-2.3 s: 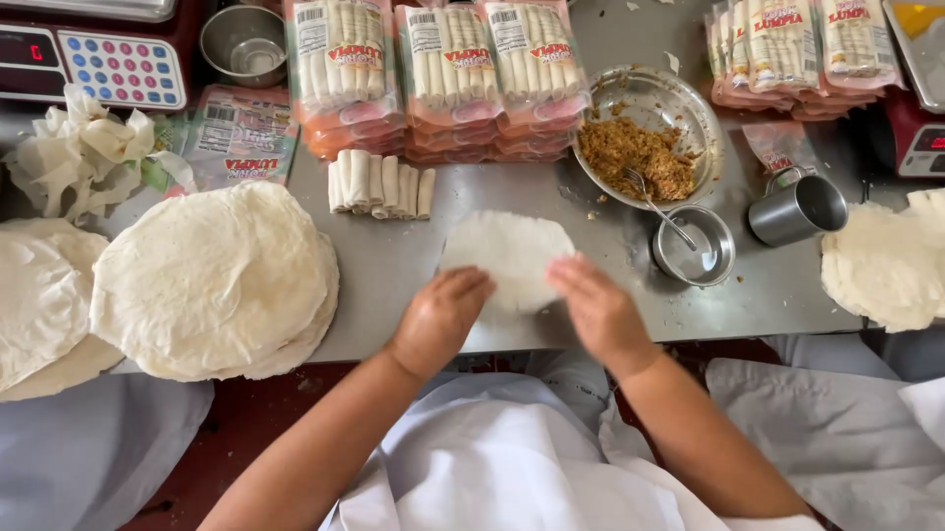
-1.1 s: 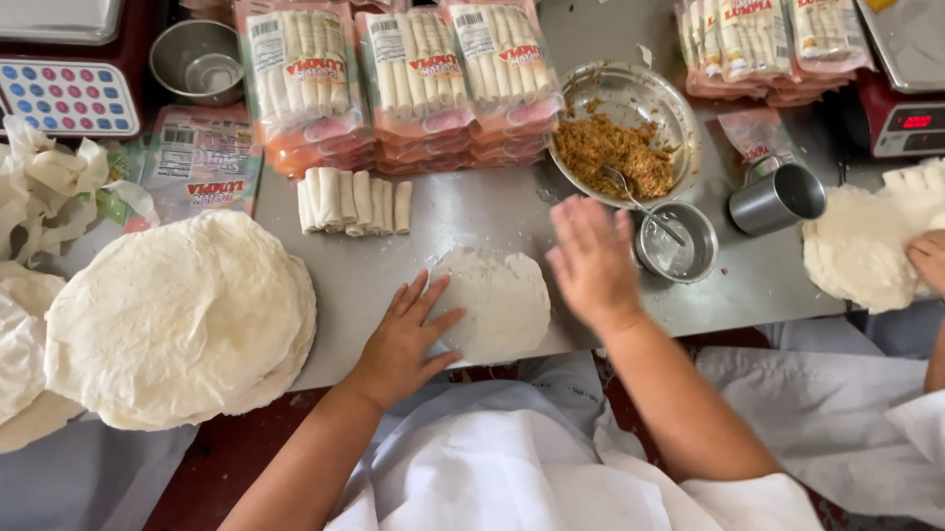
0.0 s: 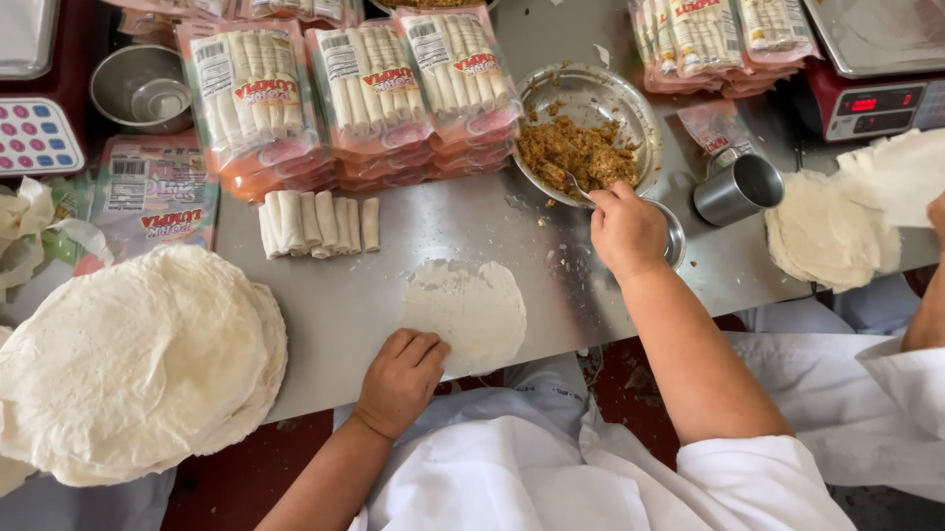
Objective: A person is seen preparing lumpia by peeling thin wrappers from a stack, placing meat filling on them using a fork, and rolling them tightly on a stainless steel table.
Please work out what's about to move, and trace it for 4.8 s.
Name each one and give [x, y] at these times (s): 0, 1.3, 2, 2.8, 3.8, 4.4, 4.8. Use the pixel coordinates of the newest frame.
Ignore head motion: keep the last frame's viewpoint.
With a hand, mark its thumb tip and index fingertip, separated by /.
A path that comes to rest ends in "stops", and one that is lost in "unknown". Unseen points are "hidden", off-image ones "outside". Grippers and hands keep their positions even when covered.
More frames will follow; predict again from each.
thin lumpia wrapper: [464, 316] [464, 316] [466, 306] [458, 305] [455, 298] stops
metal fork: [588, 195] [490, 330] [582, 183] [591, 185] stops
left hand: [443, 353]/[448, 347] [446, 361]/[439, 358] [453, 327]/[441, 335] [433, 326]/[429, 315] [441, 325]/[441, 312] [456, 313]/[454, 302] [451, 314]/[446, 291]
right hand: [599, 206]/[593, 200] [537, 329]/[519, 327] [601, 210]/[593, 183] [483, 317]/[477, 310] [471, 345]/[463, 339] [471, 322]/[475, 291] [471, 313]/[467, 302]

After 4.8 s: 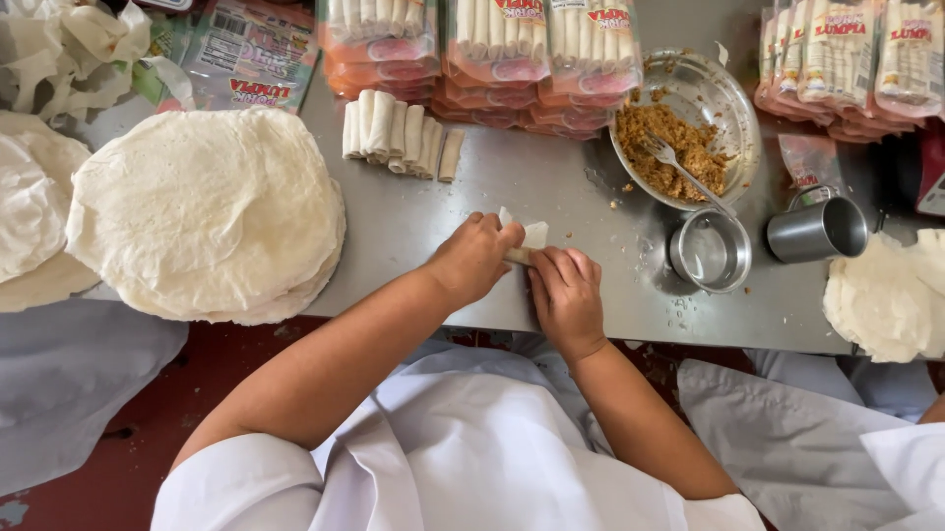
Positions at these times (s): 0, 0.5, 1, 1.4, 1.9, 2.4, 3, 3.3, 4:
thin lumpia wrapper: [520, 248] [506, 294] [507, 286] [512, 276] [509, 250] [454, 164] [446, 148] stops
thin lumpia wrapper: hidden hidden hidden hidden hidden hidden hidden [132, 118] [510, 229]
left hand: [505, 267]/[508, 243] [490, 282]/[490, 283] [493, 280]/[486, 279] [500, 276]/[504, 272] [504, 257]/[506, 238] [435, 314]/[433, 284] [260, 212]/[232, 185] [116, 129]/[114, 123] [488, 273]/[498, 262]
right hand: [530, 270]/[530, 258] [525, 298]/[516, 295] [525, 295]/[522, 279] [528, 277]/[523, 263] [504, 273]/[521, 239] [451, 157]/[465, 141] [348, 269]/[306, 237] [359, 277]/[327, 235] [564, 265]/[546, 250]

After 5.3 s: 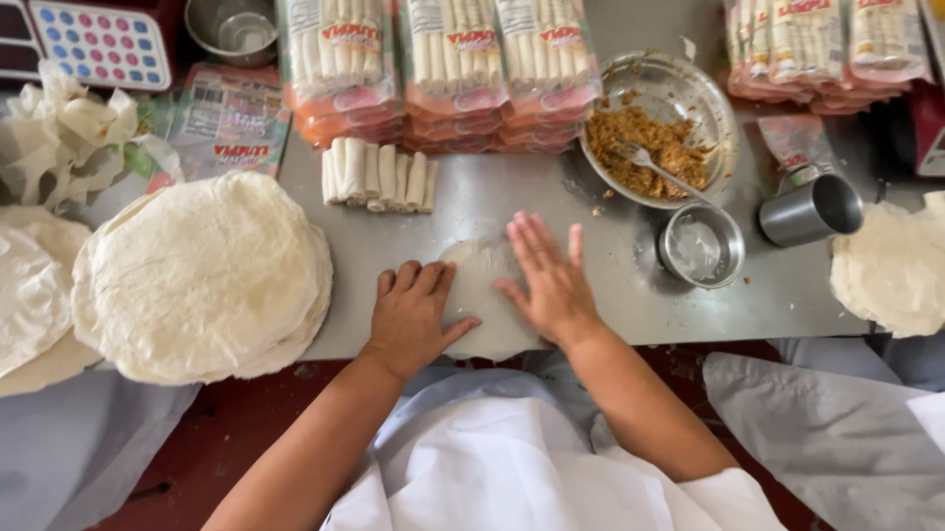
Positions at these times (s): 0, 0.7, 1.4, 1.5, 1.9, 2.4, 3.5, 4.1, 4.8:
metal fork: [669, 177] [656, 169] [651, 189] [654, 193] [526, 320] [675, 191] [672, 207] stops
thin lumpia wrapper: [487, 298] [491, 296] [491, 296] [491, 296] [491, 296] [491, 296] [485, 276] [486, 270] [494, 277]
left hand: [473, 319]/[451, 270] [511, 310]/[491, 247] [467, 355]/[480, 342] [467, 354]/[478, 344] [468, 345]/[471, 334] [467, 339]/[472, 331] [461, 294]/[461, 289] [466, 303]/[472, 290] [481, 296]/[481, 287]
right hand: [494, 280]/[509, 225] [675, 184]/[684, 183] [662, 200]/[666, 210] [668, 197]/[667, 201] [545, 322]/[545, 324] [703, 210]/[693, 207] [506, 295]/[504, 288] [502, 313]/[496, 308] [492, 314]/[496, 269]

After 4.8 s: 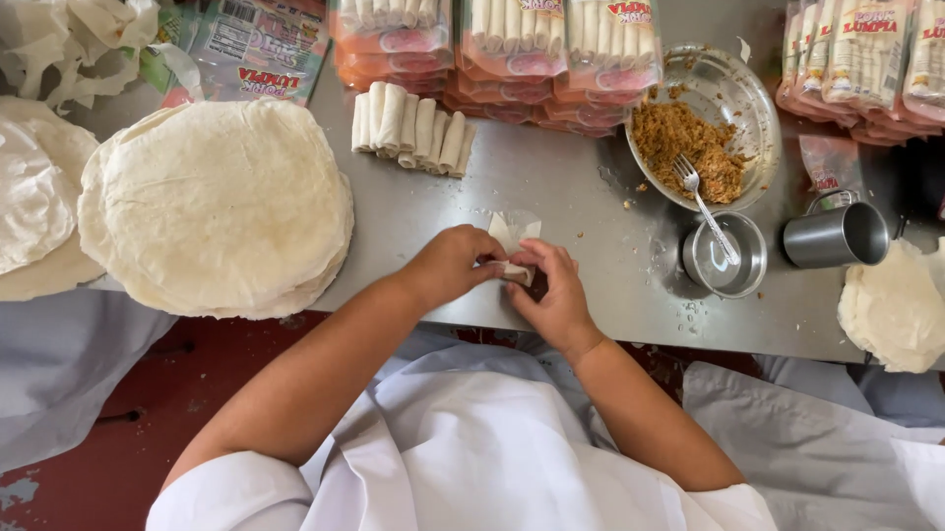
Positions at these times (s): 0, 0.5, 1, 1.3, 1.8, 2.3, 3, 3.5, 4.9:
thin lumpia wrapper: [514, 254] [512, 239] [508, 264] [502, 282] [505, 267] [516, 258] [451, 190] hidden hidden
left hand: [501, 271]/[501, 262] [497, 258]/[493, 253] [489, 268]/[491, 265] [490, 276]/[493, 278] [490, 256]/[489, 256] [497, 259]/[504, 246] [452, 176]/[445, 151] [434, 62]/[431, 41] [509, 272]/[504, 273]
right hand: [509, 290]/[521, 245] [518, 271]/[517, 254] [529, 266]/[520, 263] [526, 297]/[515, 283] [523, 269]/[520, 262] [520, 272]/[522, 246] [498, 270]/[501, 236] [490, 269]/[493, 244] [511, 288]/[523, 272]

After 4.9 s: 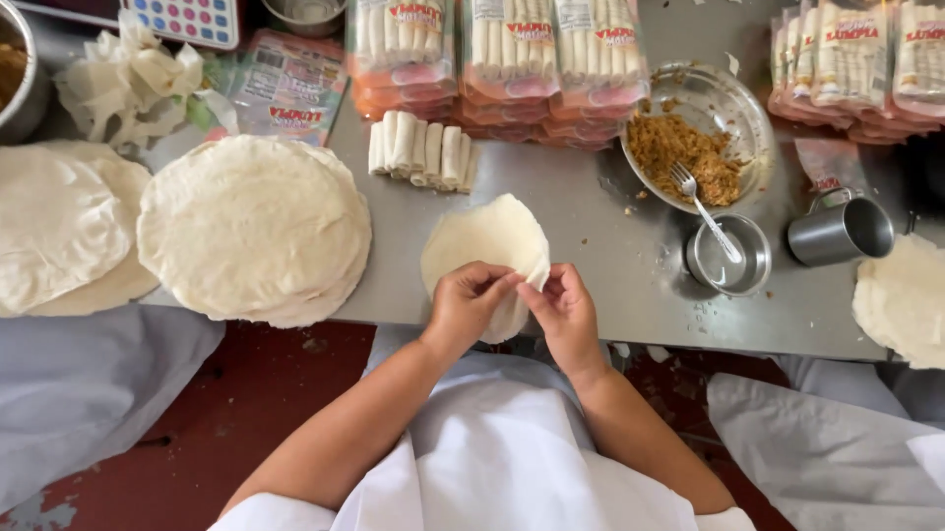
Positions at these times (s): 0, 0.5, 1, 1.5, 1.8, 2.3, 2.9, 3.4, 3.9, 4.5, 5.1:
small bunch of lumpia wrappers: [486, 258] [490, 263] [509, 300] [528, 293] [629, 290] [534, 263] [527, 252] [528, 254] [531, 267] [552, 278] [473, 258]
thin lumpia wrapper: hidden hidden hidden [483, 285] [448, 254] [425, 255] stops
left hand: [519, 275]/[515, 277] [540, 299]/[507, 259] [514, 301]/[523, 297] [499, 251]/[491, 247] [427, 207]/[431, 221] [480, 243]/[482, 217] [568, 314]/[558, 301] [546, 289]/[546, 291] [530, 285]/[538, 269] [544, 275]/[547, 273] [425, 204]/[437, 223]
right hand: [522, 288]/[532, 274] [527, 292]/[538, 259] [545, 292]/[541, 260] [561, 278]/[555, 280] [680, 286]/[673, 291] [597, 284]/[591, 268] [570, 302]/[568, 295] [577, 297]/[579, 294] [588, 312]/[572, 286] [601, 289]/[593, 265] [593, 273]/[576, 301]

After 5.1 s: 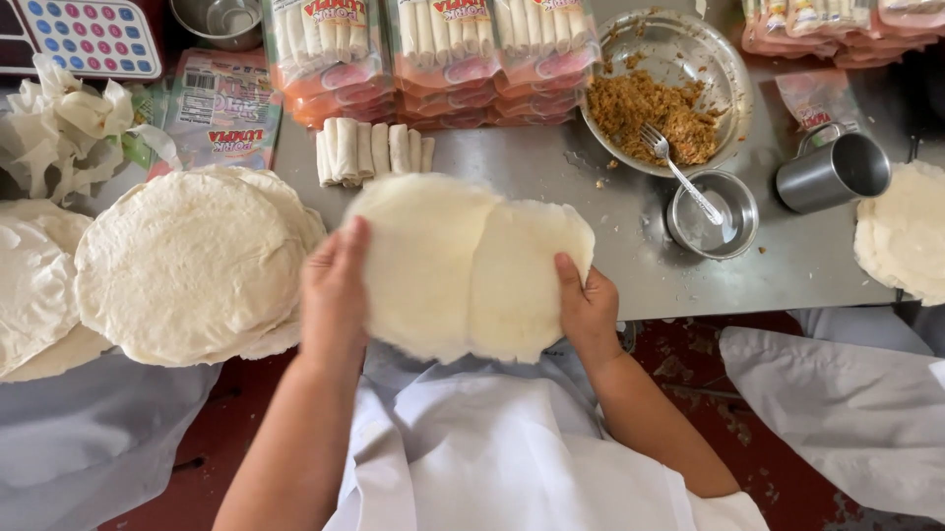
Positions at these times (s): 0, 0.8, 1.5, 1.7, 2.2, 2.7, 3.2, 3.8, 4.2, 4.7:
small bunch of lumpia wrappers: [424, 265] [454, 254] [503, 264] [507, 263] [505, 262] [508, 263] [499, 278] [510, 282] [512, 278] [306, 272]
thin lumpia wrapper: [529, 280] [542, 272] [583, 261] stops
thin lumpia wrapper: hidden hidden hidden hidden hidden hidden hidden hidden [558, 281] [579, 281]
left hand: [362, 217]/[380, 234] [504, 257]/[494, 220] [539, 295]/[545, 276] [549, 308]/[544, 274] [534, 301]/[538, 296] [551, 315]/[532, 288] [532, 312]/[546, 305] [510, 290]/[524, 278] [484, 262]/[490, 275] [271, 229]/[275, 215]
right hand: [561, 257]/[549, 289] [569, 265]/[568, 239] [555, 307]/[561, 296] [567, 303]/[558, 291] [560, 306]/[560, 292] [543, 308]/[561, 290] [550, 303]/[554, 283] [540, 309]/[555, 276] [572, 269]/[560, 280] [619, 253]/[618, 260]

